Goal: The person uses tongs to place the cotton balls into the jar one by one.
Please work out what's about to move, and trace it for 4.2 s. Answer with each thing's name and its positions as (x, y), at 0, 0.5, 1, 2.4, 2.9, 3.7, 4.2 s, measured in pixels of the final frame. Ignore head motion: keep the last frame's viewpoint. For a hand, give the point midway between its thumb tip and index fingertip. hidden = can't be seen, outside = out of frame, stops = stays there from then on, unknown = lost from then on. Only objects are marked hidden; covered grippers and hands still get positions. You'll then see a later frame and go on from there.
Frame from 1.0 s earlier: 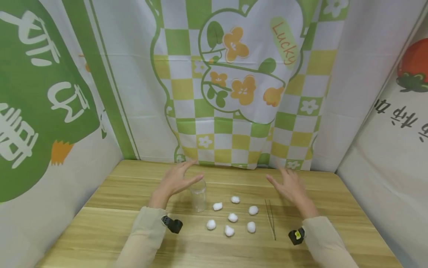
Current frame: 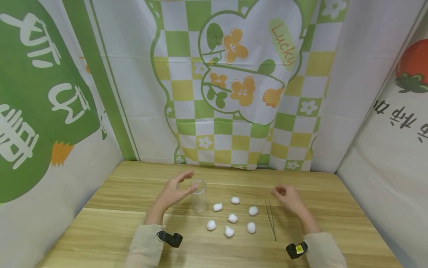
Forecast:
left hand: (191, 177) (191, 181) (191, 183) (194, 188) stops
right hand: (266, 189) (266, 198) (267, 206) (263, 217) (264, 217) (264, 215) (264, 212)

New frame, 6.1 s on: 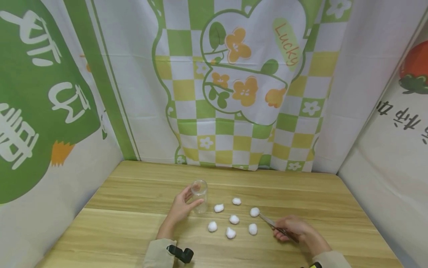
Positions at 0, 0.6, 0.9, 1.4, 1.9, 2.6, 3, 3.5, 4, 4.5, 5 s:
metal tongs: (277, 227) (275, 226) (275, 226) (274, 223) (270, 219) (265, 214) (259, 212) (251, 210) (246, 209) (239, 205) (234, 204)
white cotton ball: (255, 212) (254, 212) (254, 211) (252, 207) (247, 202) (243, 198) (236, 197) (229, 195) (224, 194) (217, 191) (212, 190)
right hand: (265, 226) (262, 224) (262, 223) (261, 220) (258, 217) (253, 213) (249, 210) (241, 209) (237, 208) (229, 204) (224, 203)

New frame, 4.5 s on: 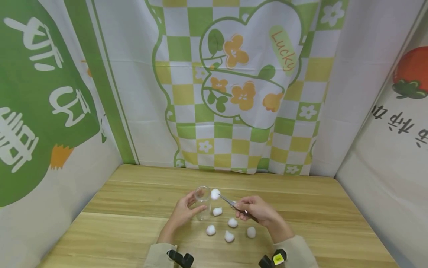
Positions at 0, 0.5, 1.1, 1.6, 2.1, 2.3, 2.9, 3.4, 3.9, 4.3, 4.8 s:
metal tongs: (237, 208) (233, 207) (228, 206) (228, 205) (228, 205) (231, 205) (238, 206) (242, 210) (247, 212) (250, 214) (255, 217)
white cotton ball: (215, 194) (211, 193) (205, 192) (204, 203) (206, 212) stops
right hand: (228, 207) (223, 206) (218, 204) (217, 203) (219, 204) (222, 204) (228, 203) (232, 207) (236, 210) (239, 212) (243, 215)

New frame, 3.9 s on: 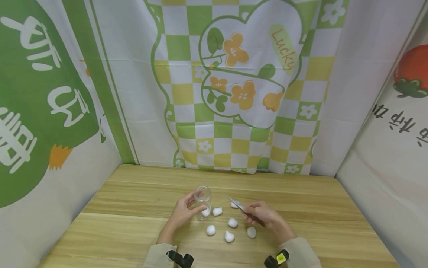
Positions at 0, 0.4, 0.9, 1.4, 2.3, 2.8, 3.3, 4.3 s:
metal tongs: (247, 212) (250, 214) (255, 217) (257, 219) (254, 217) (253, 217) (252, 215) (251, 212)
right hand: (236, 210) (239, 212) (243, 215) (244, 217) (242, 216) (241, 214) (241, 213) (240, 210)

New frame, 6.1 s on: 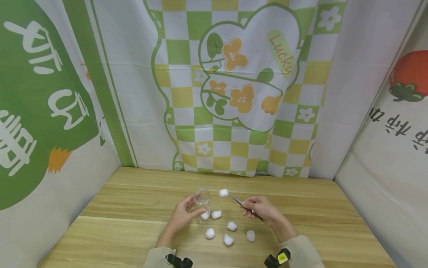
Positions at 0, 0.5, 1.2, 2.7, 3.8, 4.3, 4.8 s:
metal tongs: (245, 207) (241, 205) (235, 205) (227, 207) (232, 210) (234, 213) (239, 217)
white cotton ball: (223, 193) (219, 191) (213, 191) (204, 216) stops
right hand: (235, 205) (231, 203) (224, 203) (217, 206) (222, 210) (226, 213) (230, 216)

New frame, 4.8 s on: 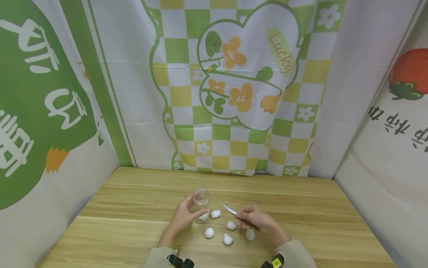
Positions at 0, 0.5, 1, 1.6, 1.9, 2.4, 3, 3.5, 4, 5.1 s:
white cotton ball: (215, 214) (215, 214) (215, 214) (215, 214) (215, 214) (215, 213) (215, 213) (217, 210) (218, 209) (223, 197)

